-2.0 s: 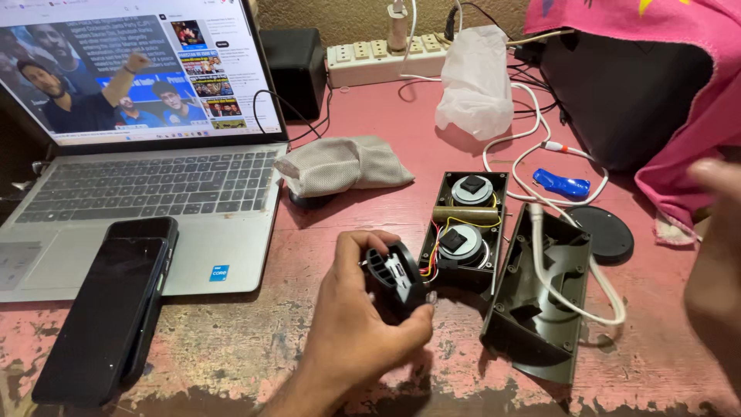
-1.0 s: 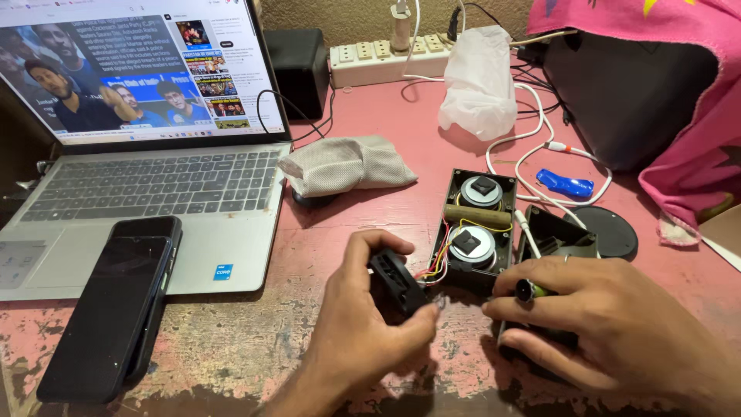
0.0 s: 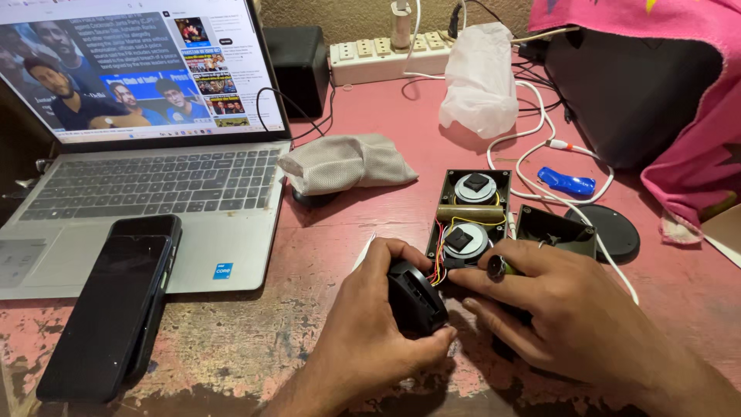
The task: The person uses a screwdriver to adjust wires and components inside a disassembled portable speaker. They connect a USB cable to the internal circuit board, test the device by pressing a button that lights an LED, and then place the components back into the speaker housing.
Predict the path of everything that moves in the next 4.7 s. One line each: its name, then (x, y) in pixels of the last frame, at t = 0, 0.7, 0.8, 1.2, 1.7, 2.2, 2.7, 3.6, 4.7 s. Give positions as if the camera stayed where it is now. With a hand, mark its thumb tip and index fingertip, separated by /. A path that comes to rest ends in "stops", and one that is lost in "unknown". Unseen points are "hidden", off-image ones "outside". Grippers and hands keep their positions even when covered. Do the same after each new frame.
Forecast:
round black speaker end cap with circuit board: (417, 299) (425, 281) (426, 282) (428, 292) (432, 291) (438, 297) (439, 299) stops
left hand: (450, 335)/(416, 266) (462, 335)/(425, 236) (456, 331)/(431, 251) (408, 306)/(431, 252) (422, 282)/(434, 252) (430, 288)/(440, 252) (430, 294)/(438, 251) (436, 303)/(440, 252) (444, 329)/(444, 254)
right hand: (473, 311)/(453, 278) (475, 309)/(469, 265) (476, 311)/(470, 269) (479, 311)/(472, 275) (484, 307)/(474, 274) (484, 307)/(476, 275) (488, 307)/(481, 276) (488, 303)/(478, 274) (492, 312)/(482, 265)

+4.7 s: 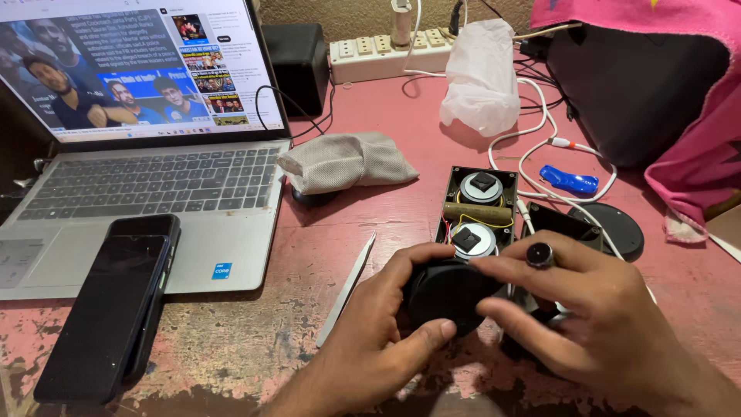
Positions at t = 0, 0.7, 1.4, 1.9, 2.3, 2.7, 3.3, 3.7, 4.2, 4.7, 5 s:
round black speaker end cap with circuit board: (448, 297) (448, 294) (441, 299) (446, 304) (446, 304) (446, 305) (446, 305) (446, 304) (447, 305) (452, 297) (462, 302)
left hand: (448, 328)/(447, 254) (428, 332)/(457, 253) (422, 307)/(444, 256) (429, 316)/(452, 267) (429, 315)/(450, 269) (429, 317)/(450, 269) (429, 316)/(449, 268) (427, 316)/(450, 268) (428, 316)/(449, 269) (450, 331)/(442, 258) (444, 332)/(455, 326)
right hand: (496, 312)/(486, 264) (493, 321)/(491, 310) (562, 227)/(560, 194) (542, 242)/(541, 215) (537, 243)/(535, 217) (536, 242)/(532, 217) (538, 242)/(532, 217) (537, 242)/(531, 216) (539, 243)/(530, 217) (551, 235)/(547, 208) (511, 352)/(507, 290)

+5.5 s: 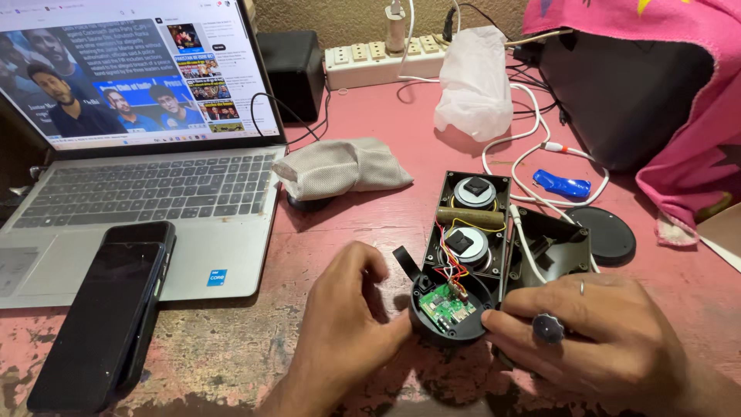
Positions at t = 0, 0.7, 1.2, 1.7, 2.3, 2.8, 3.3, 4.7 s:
round black speaker end cap with circuit board: (449, 308) (427, 283) (385, 255) (396, 256) (360, 260) (369, 283) (378, 286) (377, 284)
speaker housing half with drivers and battery: (470, 231) (484, 219) (468, 216) (479, 226) (433, 235) (451, 272) (462, 276) (458, 270)
round speaker driver: (475, 193) (496, 187) (479, 178) (509, 203) (470, 224) (494, 271) (506, 271) (507, 265)
empty olive speaker shell half: (546, 287) (546, 287) (591, 282) (581, 292) (604, 312) (604, 312) (621, 290) (600, 310)
metal tweezers: (339, 298) (334, 303) (329, 245) stops
left hand: (407, 314)/(379, 278) (443, 289)/(411, 258) (430, 263)/(369, 225) (455, 290)/(385, 234) (380, 294)/(358, 219) (420, 335)/(386, 244) (424, 335)/(388, 249) (407, 326)/(384, 247)
right hand: (505, 357)/(496, 321) (473, 341)/(455, 314) (510, 285)/(509, 254) (505, 270)/(483, 252) (508, 317)/(517, 306) (522, 270)/(516, 235) (484, 291)/(479, 235) (510, 291)/(507, 230)

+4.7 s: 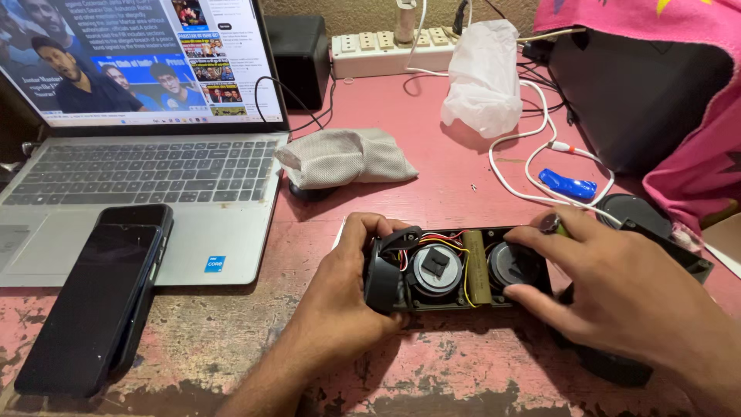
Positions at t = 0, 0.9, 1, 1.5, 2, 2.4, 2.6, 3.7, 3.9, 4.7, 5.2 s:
speaker housing half with drivers and battery: (467, 269) (471, 274) (472, 275) stops
round speaker driver: (515, 265) (530, 254) (534, 253) (527, 256) (522, 273) (521, 276) (521, 275) hidden hidden (519, 275) (523, 276)
left hand: (413, 324)/(392, 242) (421, 325)/(396, 229) (408, 333)/(388, 242) (416, 330)/(395, 239) (413, 329)/(393, 242) (413, 330)/(392, 242) (414, 332)/(391, 241) (417, 334)/(396, 248) (420, 330)/(396, 245) (425, 341)/(407, 243) (430, 340)/(394, 244)
right hand: (519, 292)/(519, 230) (543, 215)/(533, 252) (551, 214)/(548, 262) (545, 227)/(540, 258) (525, 300)/(522, 259) (527, 298)/(520, 259) (531, 291)/(519, 258) (502, 300)/(473, 262) (498, 309)/(473, 262) (505, 275)/(477, 230) (483, 326)/(471, 231)

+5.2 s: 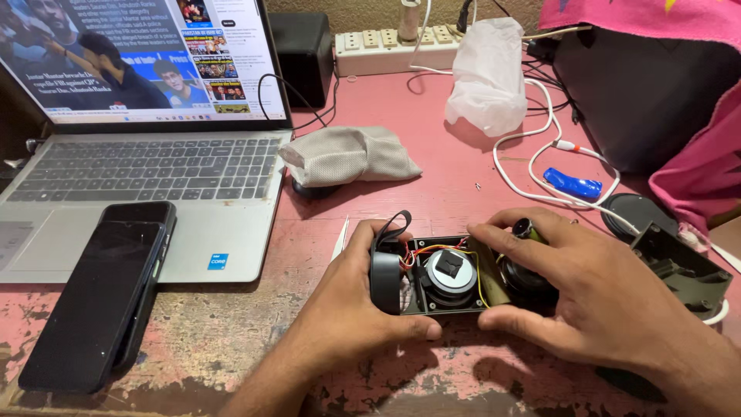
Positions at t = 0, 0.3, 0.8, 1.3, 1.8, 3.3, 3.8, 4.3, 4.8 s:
round black speaker end cap with circuit board: (388, 280) (388, 280) (397, 293) (394, 287) (389, 282) (376, 268) (364, 244) (355, 248) hidden
round speaker driver: (527, 275) (526, 275) hidden hidden hidden hidden hidden (520, 256) (532, 275)
left hand: (434, 338)/(397, 242) (439, 334)/(399, 231) (433, 341)/(411, 246) (433, 336)/(408, 245) (428, 336)/(398, 248) (371, 232)/(373, 219) (407, 290)/(404, 248) (448, 325)/(407, 237) (448, 341)/(417, 244)
right hand: (487, 324)/(475, 229) (482, 329)/(471, 230) (473, 333)/(461, 248) (446, 342)/(439, 247) (413, 353)/(414, 251) (424, 345)/(424, 250) (451, 329)/(450, 214) (537, 267)/(533, 211) (511, 332)/(481, 235)

